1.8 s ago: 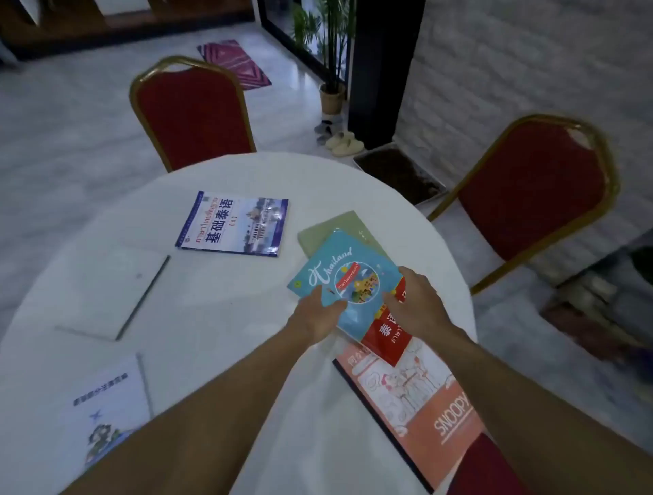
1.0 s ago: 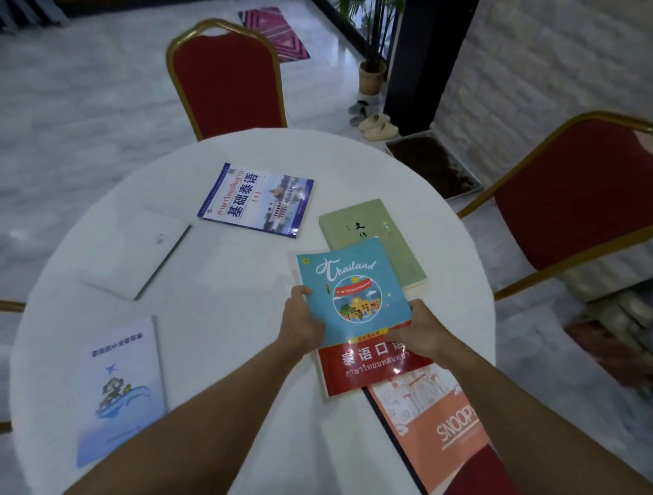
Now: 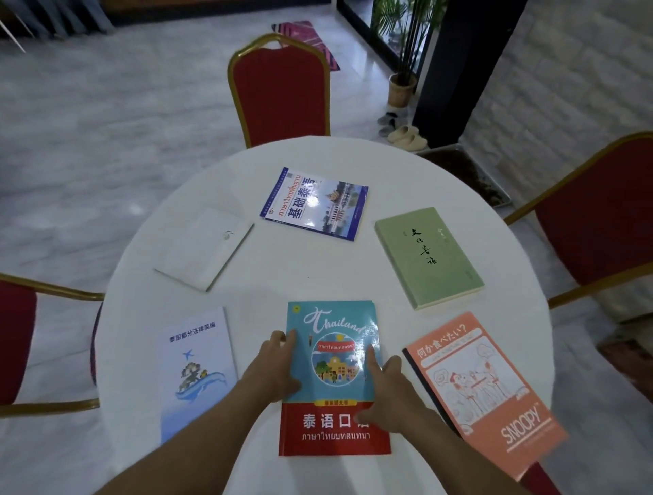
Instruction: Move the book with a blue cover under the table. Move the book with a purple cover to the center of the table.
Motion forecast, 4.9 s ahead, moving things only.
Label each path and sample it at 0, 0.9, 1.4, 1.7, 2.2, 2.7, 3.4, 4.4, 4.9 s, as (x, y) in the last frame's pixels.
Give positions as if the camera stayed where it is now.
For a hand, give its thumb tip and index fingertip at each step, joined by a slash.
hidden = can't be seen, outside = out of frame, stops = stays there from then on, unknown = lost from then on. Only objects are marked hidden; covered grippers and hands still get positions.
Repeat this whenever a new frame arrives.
teal and red Thailand book: (334, 375) (345, 383) (345, 383) (345, 383) (345, 383) (345, 383) (345, 383) hidden hidden
purple and white Thai textbook: (314, 203) (314, 203) (314, 203) (312, 204) (307, 218) (307, 232) (310, 244) (331, 382) (332, 382)
left hand: (304, 380)/(293, 325) (316, 291)/(302, 262) (329, 233)/(316, 211) (330, 232)/(319, 218) (315, 243)/(298, 234) (297, 259)/(277, 225) (288, 264)/(275, 245) (295, 396)/(291, 366) (304, 385)/(290, 362)
right hand: (351, 410)/(370, 341) (337, 314)/(359, 282) (328, 273)/(357, 245) (329, 272)/(357, 243) (349, 259)/(368, 246) (327, 254)/(348, 237) (336, 268)/(339, 250) (346, 399)/(373, 370) (356, 393)/(373, 358)

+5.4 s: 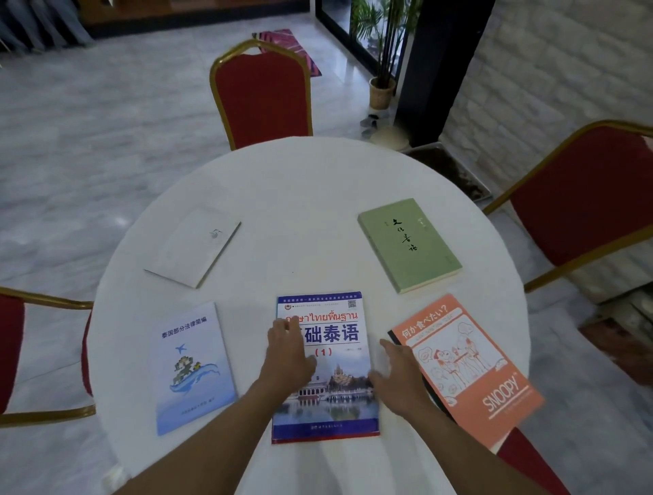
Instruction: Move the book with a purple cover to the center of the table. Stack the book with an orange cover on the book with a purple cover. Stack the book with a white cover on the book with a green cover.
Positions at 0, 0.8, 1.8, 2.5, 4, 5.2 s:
orange Snoopy notebook: (464, 367) (447, 369) (363, 349) (327, 363) (323, 381) (319, 385)
left hand: (318, 353)/(302, 322) (439, 385)/(435, 372) (325, 342)/(332, 335) (293, 357)/(285, 345) (290, 385)/(279, 368) (208, 341)/(157, 334)
right hand: (369, 368)/(378, 341) (466, 381)/(497, 353) (377, 358)/(397, 336) (336, 376)/(361, 351) (336, 394)/(362, 360) (220, 304)/(244, 282)

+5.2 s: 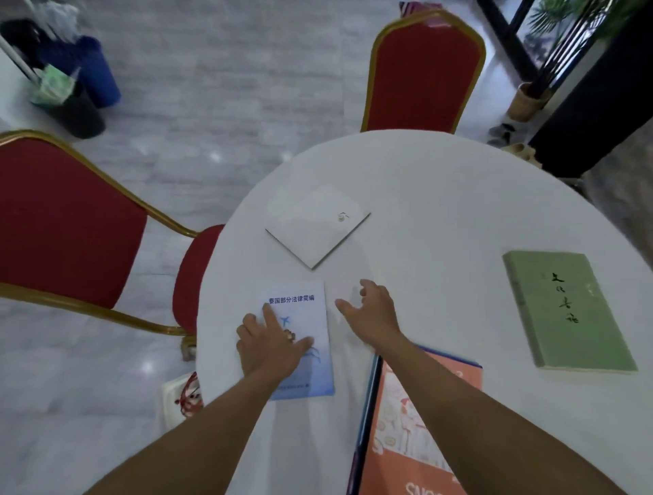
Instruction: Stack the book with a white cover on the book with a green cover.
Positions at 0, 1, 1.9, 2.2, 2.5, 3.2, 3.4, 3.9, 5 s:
white book: (317, 227) (308, 222) (401, 254) (495, 268) (573, 301) (564, 306) (562, 310) (558, 332) hidden
light blue booklet with airplane picture: (294, 340) (289, 319) (314, 330) (377, 319) (448, 343) (460, 342) (460, 340) (489, 346) (560, 332)
green book with calligraphy: (568, 309) (568, 309) (568, 309) (568, 309) (568, 309) (554, 310) (552, 312) (553, 331) (553, 330)
left hand: (312, 334)/(265, 304) (308, 319)/(254, 279) (298, 302)/(298, 290) (360, 284)/(356, 273) (420, 306)/(424, 301) (431, 309)/(434, 306) (429, 306)/(434, 305) (456, 310)/(466, 305) (529, 313)/(519, 300)
right hand: (337, 300)/(361, 283) (303, 252)/(336, 254) (412, 291)/(413, 272) (514, 313)/(519, 286) (605, 345)/(614, 310) (591, 330)/(615, 336) (579, 335)/(606, 345) (560, 356)/(602, 368) (585, 347)/(585, 343)

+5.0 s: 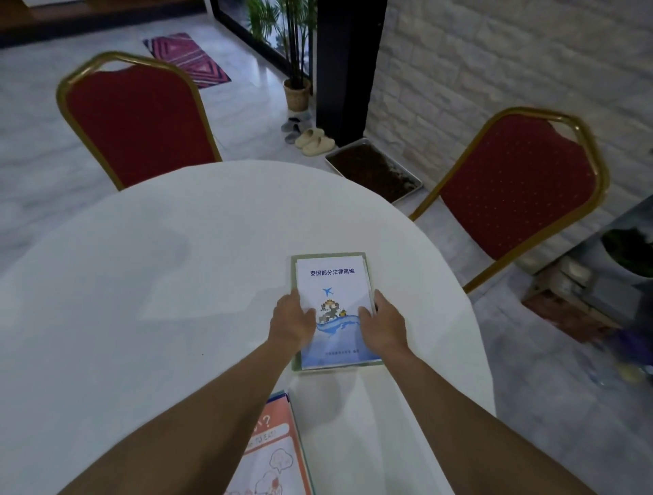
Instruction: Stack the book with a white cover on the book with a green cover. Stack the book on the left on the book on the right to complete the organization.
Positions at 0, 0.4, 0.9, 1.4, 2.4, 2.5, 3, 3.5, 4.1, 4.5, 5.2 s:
teal and red Thailand book: hidden hidden hidden hidden (189, 367) (180, 357) (188, 373) (191, 364) (193, 363) (192, 371) (171, 366)
purple and white Thai textbook: hidden hidden hidden hidden (176, 394) (164, 391) (174, 408) (181, 397) (183, 395) (180, 405) hidden
orange Snoopy notebook: (270, 459) (270, 459) (270, 459) outside (224, 461) (209, 441) (205, 439) (206, 433) (207, 433) (203, 442) (186, 477)
light blue booklet with airplane picture: (336, 311) (349, 333) (374, 387) stops
green book with calligraphy: (334, 311) (348, 334) (370, 388) stops
left hand: (310, 307)/(303, 297) (324, 328)/(309, 321) (340, 393)/(327, 377) (211, 462)/(185, 441) (145, 473)/(123, 446) (124, 459)/(99, 433) (133, 493)/(93, 468) (130, 486)/(102, 451) (133, 478)/(110, 457) (130, 478)/(103, 455) (127, 492)/(112, 477)
right hand: (363, 308)/(368, 301) (378, 329)/(382, 337) (403, 384)/(408, 373) (275, 455)/(297, 421) (225, 447)/(231, 402) (210, 439)/(218, 395) (229, 452)/(235, 407) (240, 446)/(238, 407) (243, 444)/(239, 407) (232, 451)/(234, 409) (215, 465)/(227, 433)

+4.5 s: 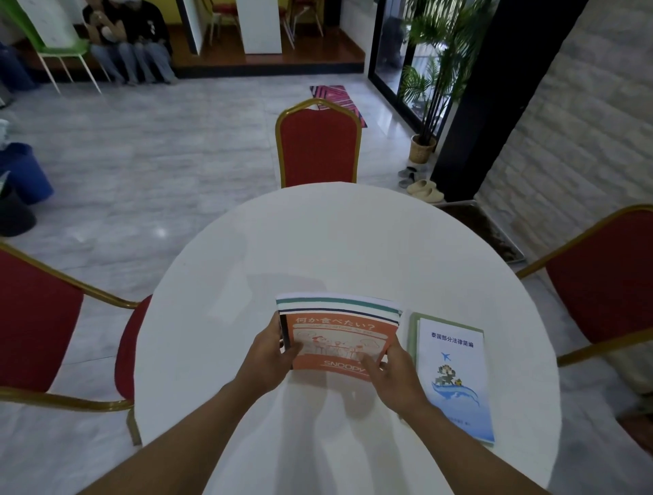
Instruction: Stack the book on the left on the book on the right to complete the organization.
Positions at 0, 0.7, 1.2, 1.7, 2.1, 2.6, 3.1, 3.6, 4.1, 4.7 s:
teal and red Thailand book: (340, 301) (315, 299) (308, 320) stops
orange Snoopy notebook: (337, 344) (307, 370) (302, 388) stops
light blue booklet with airplane picture: (453, 379) (453, 379) (453, 379) (453, 379) (448, 377) (445, 388) (437, 359) (429, 375) (427, 379) (419, 383)
green book with calligraphy: (448, 375) (448, 375) (448, 375) (448, 375) (444, 375) (441, 386) (440, 344) (436, 348) (435, 348) (427, 352)
left hand: (300, 339)/(303, 313) (280, 357)/(273, 345) (273, 376)/(269, 371) (311, 360)/(303, 330) (406, 367)/(385, 355) (427, 384)/(413, 379) (411, 356)/(402, 331) (404, 371)/(404, 334) (397, 370)/(403, 333) (389, 375)/(394, 340)
right hand: (358, 353)/(366, 329) (334, 366)/(342, 354) (324, 388)/(343, 367) (348, 367)/(360, 353) (454, 372)/(484, 365) (451, 393)/(457, 392) (444, 368)/(461, 347) (442, 387)/(458, 358) (438, 389)/(455, 363) (435, 396)/(449, 371)

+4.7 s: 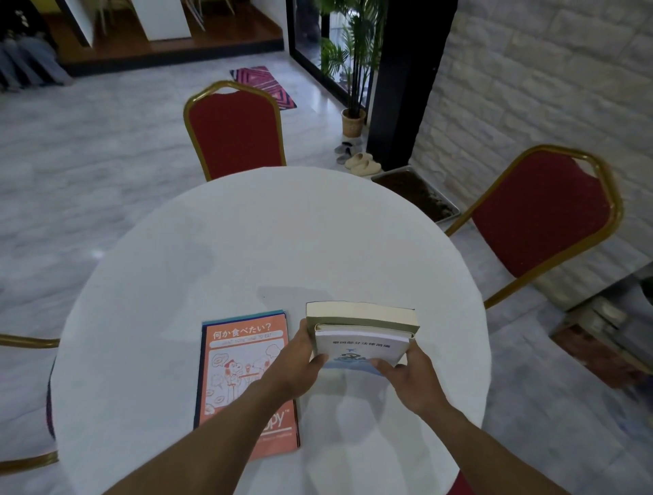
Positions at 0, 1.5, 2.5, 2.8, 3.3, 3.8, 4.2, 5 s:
teal and red Thailand book: (243, 316) (243, 316) (243, 316) (246, 317) (247, 316) (250, 268) (276, 222) hidden
orange Snoopy notebook: (247, 385) (247, 385) (247, 385) (248, 387) (249, 387) (253, 328) (275, 268) (281, 263)
light blue booklet with airplane picture: (357, 352) (366, 371) stops
green book with calligraphy: (361, 320) (362, 367) (369, 367) stops
left hand: (328, 352)/(326, 316) (336, 363)/(325, 369) (223, 359)/(211, 348) (220, 374)/(205, 374) (220, 381)/(211, 372) (223, 323)/(221, 314) (251, 265)/(247, 256) (260, 263)/(244, 246)
right hand: (373, 360)/(382, 334) (378, 377)/(384, 368) (289, 353)/(313, 328) (265, 374)/(295, 356) (264, 386)/(278, 371) (280, 328)/(289, 305) (302, 271)/(303, 258) (301, 264)/(318, 262)

